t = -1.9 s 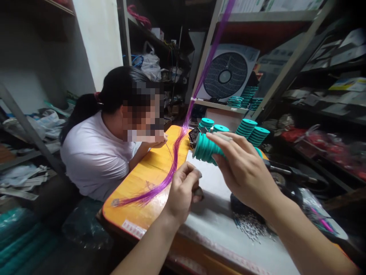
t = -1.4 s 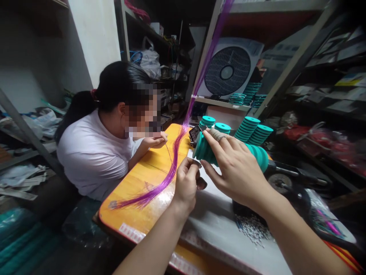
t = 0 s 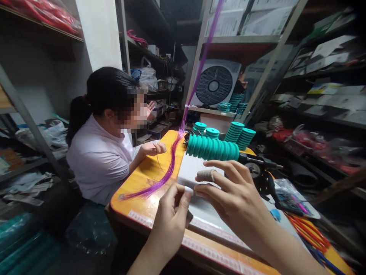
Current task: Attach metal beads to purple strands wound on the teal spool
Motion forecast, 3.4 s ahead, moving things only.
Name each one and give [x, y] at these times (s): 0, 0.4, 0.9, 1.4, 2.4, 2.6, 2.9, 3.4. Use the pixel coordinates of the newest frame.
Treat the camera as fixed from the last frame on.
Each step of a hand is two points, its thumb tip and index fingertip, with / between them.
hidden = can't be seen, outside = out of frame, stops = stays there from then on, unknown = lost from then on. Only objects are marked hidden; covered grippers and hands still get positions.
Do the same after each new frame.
left hand: [191, 191]/[192, 199] [200, 199]/[194, 208] [196, 194]/[192, 202] [199, 196]/[198, 208] [185, 155]/[184, 161] [187, 155]/[186, 160] [188, 153]/[185, 160] [188, 156]/[189, 160]
right hand: [202, 189]/[196, 191] [205, 204]/[200, 199] [204, 196]/[200, 197] [207, 196]/[203, 197] [195, 153]/[190, 132] [194, 155]/[190, 133] [186, 152]/[190, 132] [188, 151]/[190, 131]

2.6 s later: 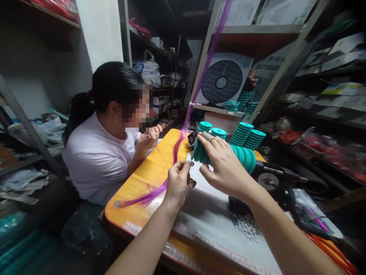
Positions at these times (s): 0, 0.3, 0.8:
right hand: [202, 162]/[197, 136] [193, 158]/[197, 134] [194, 156]/[197, 134]

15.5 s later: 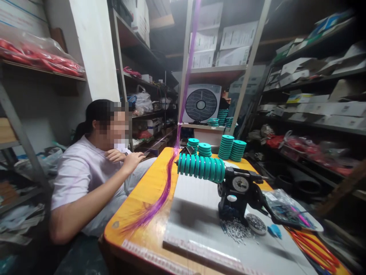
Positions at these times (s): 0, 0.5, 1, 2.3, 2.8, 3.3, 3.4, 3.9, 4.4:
black winder crank handle: [270, 212] [270, 216] [275, 192] [261, 183] [265, 207] [276, 214] [279, 201] [262, 180] [265, 205]
single thin purple strand: hidden hidden hidden [114, 230] [111, 222] [103, 220] [113, 212] [149, 188] [153, 189]
left hand: [148, 150]/[160, 159] [145, 136]/[154, 146] [130, 129]/[136, 139] [95, 138]/[109, 147] [129, 180]/[132, 184] [120, 193]/[124, 196] [124, 171]/[124, 175] [168, 149]/[162, 154] [172, 147]/[163, 153]
right hand: [215, 247]/[210, 224] [282, 230]/[273, 214] [291, 197]/[282, 188] [265, 189]/[263, 190] [272, 212]/[264, 208] [295, 227]/[284, 214] [303, 213]/[289, 202] [267, 183]/[264, 183] [268, 209]/[265, 210]

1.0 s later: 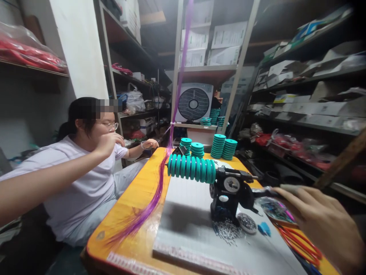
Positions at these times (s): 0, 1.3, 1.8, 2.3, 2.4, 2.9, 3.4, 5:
black winder crank handle: [265, 192] [251, 183] [256, 206] [267, 213] [269, 201] [253, 179] [255, 204] [253, 206]
single thin purple strand: hidden [93, 247] [92, 236] [83, 234] [95, 225] [138, 193] [142, 194] [138, 199]
left hand: [117, 130]/[123, 141] [71, 142]/[88, 151] [114, 187]/[119, 189] [104, 201]/[110, 203] [109, 177]/[110, 180] [158, 151]/[152, 156] [163, 148]/[154, 154] [150, 126]/[150, 143]
right hand: [280, 197]/[272, 188] [255, 189]/[254, 189] [263, 211]/[255, 207] [284, 226]/[274, 213] [292, 212]/[278, 202] [257, 182]/[254, 182] [258, 208]/[255, 209] [260, 211]/[253, 208]

